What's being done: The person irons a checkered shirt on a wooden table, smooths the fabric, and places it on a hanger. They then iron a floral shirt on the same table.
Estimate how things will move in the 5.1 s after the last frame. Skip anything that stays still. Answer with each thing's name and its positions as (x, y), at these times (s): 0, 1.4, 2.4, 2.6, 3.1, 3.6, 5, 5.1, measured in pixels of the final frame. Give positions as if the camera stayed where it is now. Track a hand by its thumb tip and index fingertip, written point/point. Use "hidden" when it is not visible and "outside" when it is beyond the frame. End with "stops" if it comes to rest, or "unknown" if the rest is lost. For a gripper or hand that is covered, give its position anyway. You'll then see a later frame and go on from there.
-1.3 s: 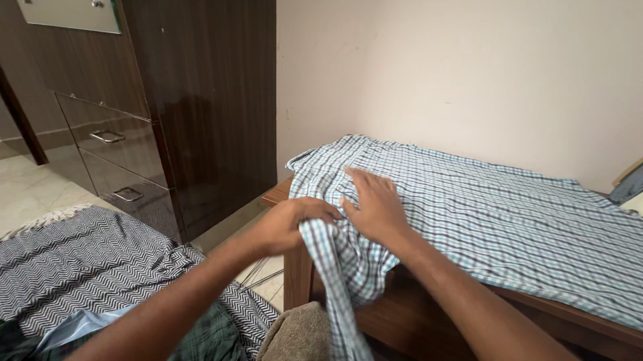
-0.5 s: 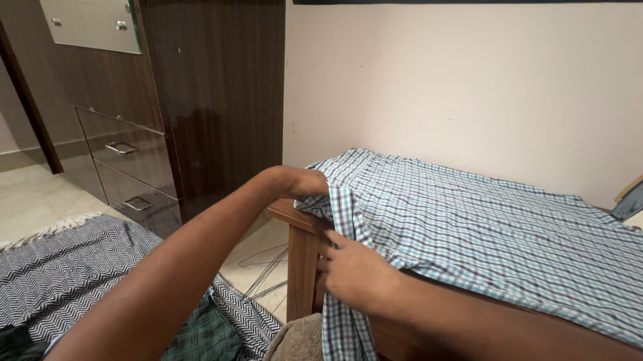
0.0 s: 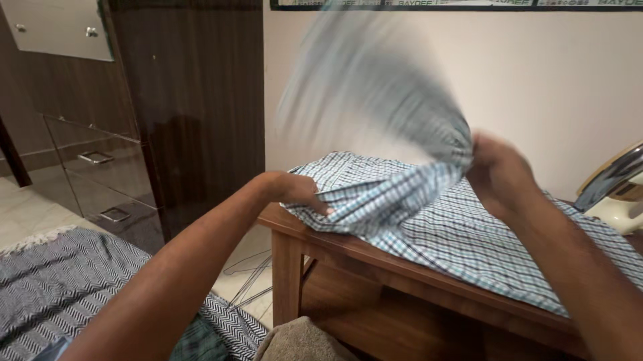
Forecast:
blue and white checkered shirt: (432, 211) (466, 227) (473, 230) (480, 222) (474, 225) (468, 223) stops
left hand: (326, 216)/(307, 202) (434, 217)/(419, 215) (434, 199)/(433, 196) (440, 224)/(442, 224) (410, 209)/(404, 199) (391, 182)/(390, 183) (454, 247)/(452, 245) (458, 258)/(451, 258)
right hand: (466, 151)/(451, 147) (569, 167)/(564, 160) (585, 196)/(581, 181) outside (642, 274)/(614, 252) outside (522, 234)/(528, 217) (525, 231)/(531, 214)

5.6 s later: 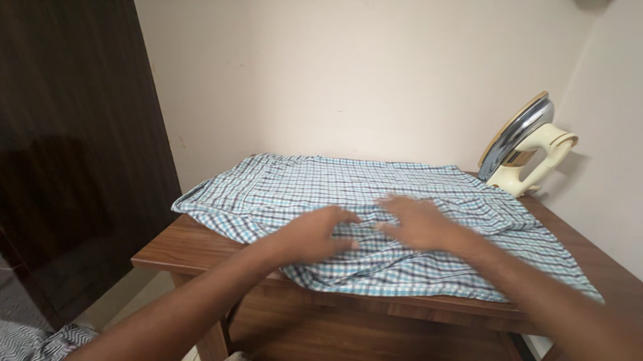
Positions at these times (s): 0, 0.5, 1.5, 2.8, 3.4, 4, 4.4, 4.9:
cream and chrome clothes iron: (522, 148) (522, 148) (545, 148) (254, 210) (227, 220) (243, 223) (234, 215) (232, 213)
left hand: (360, 246)/(358, 223) (316, 231)/(302, 200) (487, 248)/(486, 227) (198, 215)/(203, 206) (192, 219)/(188, 202) (185, 219)/(184, 205) stops
right hand: (381, 228)/(379, 203) (435, 219)/(437, 197) (560, 165)/(551, 169) (241, 180)/(267, 186) (212, 193)/(243, 193) (230, 196)/(256, 194) (220, 193)/(243, 186) (215, 192)/(239, 185)

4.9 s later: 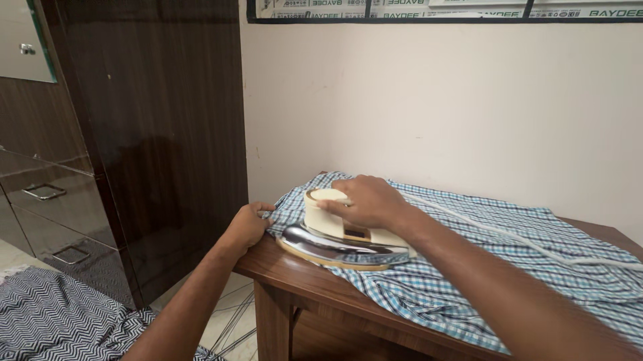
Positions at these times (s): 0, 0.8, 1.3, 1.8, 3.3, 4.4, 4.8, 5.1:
cream and chrome clothes iron: (348, 233) (365, 244) (371, 244) (417, 262) (455, 255) (515, 270) (549, 277) (537, 268)
left hand: (274, 221)/(274, 209) (270, 216)/(271, 205) (312, 206)/(321, 196) (339, 244)/(342, 226) (359, 239)/(357, 235) (396, 251)/(383, 252) (442, 263)/(428, 237) (442, 263)/(430, 237)
right hand: (320, 207)/(336, 202) (337, 217)/(354, 217) (340, 211)/(362, 216) (396, 235)/(408, 229) (419, 213)/(445, 221) (477, 222)/(511, 238) (519, 229)/(554, 234) (504, 220)/(541, 225)

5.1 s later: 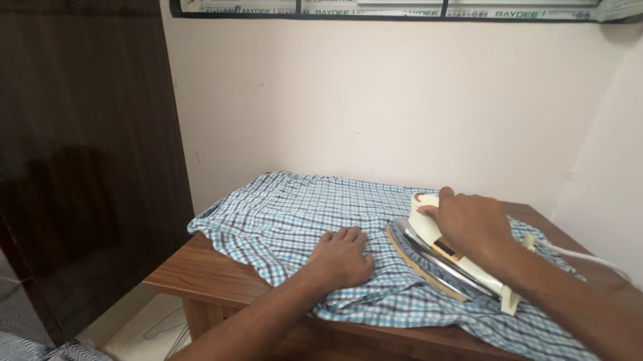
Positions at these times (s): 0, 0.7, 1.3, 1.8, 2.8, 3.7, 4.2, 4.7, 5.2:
blue and white checkered shirt: (377, 246) (377, 246) (377, 246) (377, 246) (377, 246) (380, 249) (373, 257) (360, 244) (351, 244)
cream and chrome clothes iron: (449, 252) (581, 275) (502, 244) (561, 241) (580, 183) (586, 188) (565, 183) stops
left hand: (369, 257)/(360, 232) (372, 256)/(360, 232) (435, 265)/(421, 236) (432, 263)/(419, 235) (428, 267)/(421, 242) (419, 233)/(412, 233) (342, 217)/(328, 240) (287, 171)/(278, 168) (286, 169)/(284, 165)
right hand: (419, 210)/(452, 212) (545, 230)/(582, 238) (475, 204)/(505, 208) (534, 200)/(565, 205) (619, 166)/(624, 179) (608, 207)/outside (425, 196)/(425, 192) (326, 212)/(327, 199) (328, 216)/(327, 203)

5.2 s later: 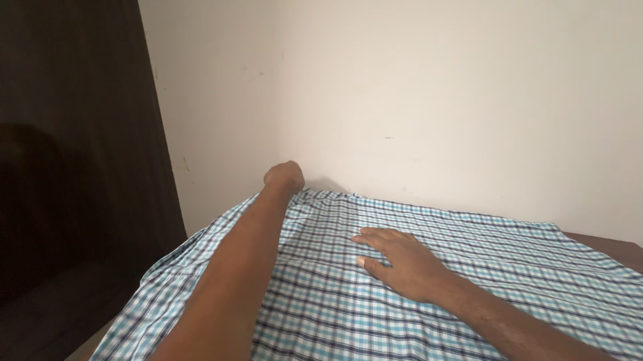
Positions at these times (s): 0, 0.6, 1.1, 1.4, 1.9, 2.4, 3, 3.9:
blue and white checkered shirt: (382, 286) (386, 302) (376, 289) (376, 292) (385, 302) (412, 335) (417, 344) outside
left hand: (295, 182)/(293, 177) (336, 267)/(340, 251) (334, 265)/(338, 252) (335, 269)/(334, 261) (339, 271)/(337, 265) (340, 267)/(338, 261) (311, 242)/(333, 228) (290, 242)/(312, 225)
right hand: (360, 263)/(355, 239) (379, 245)/(377, 245) (327, 211)/(331, 190) (351, 190)/(346, 178) (492, 114)/(508, 93) outside outside/(593, 283) outside

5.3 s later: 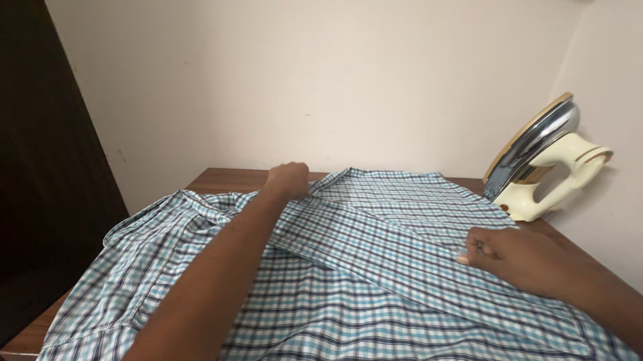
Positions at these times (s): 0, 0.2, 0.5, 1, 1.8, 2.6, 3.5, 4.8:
blue and white checkered shirt: (321, 271) (323, 270) (321, 270) (327, 272) (329, 273) (307, 260) (296, 261) (296, 261)
cream and chrome clothes iron: (543, 162) (543, 162) (543, 162) (543, 162) (546, 159) (276, 219) (275, 213) (315, 221)
left hand: (302, 189)/(300, 182) (299, 169)/(297, 169) (323, 192)/(321, 167) (426, 260)/(412, 225) (387, 247)/(387, 227) (230, 210)/(248, 203) (210, 235)/(236, 197) (211, 233)/(234, 200)
right hand: (466, 258)/(485, 264) (470, 246)/(484, 257) (462, 247)/(470, 241) (511, 253)/(518, 247) (556, 146)/(556, 154) (258, 195)/(276, 179) (262, 195)/(273, 183) (302, 201)/(314, 182)

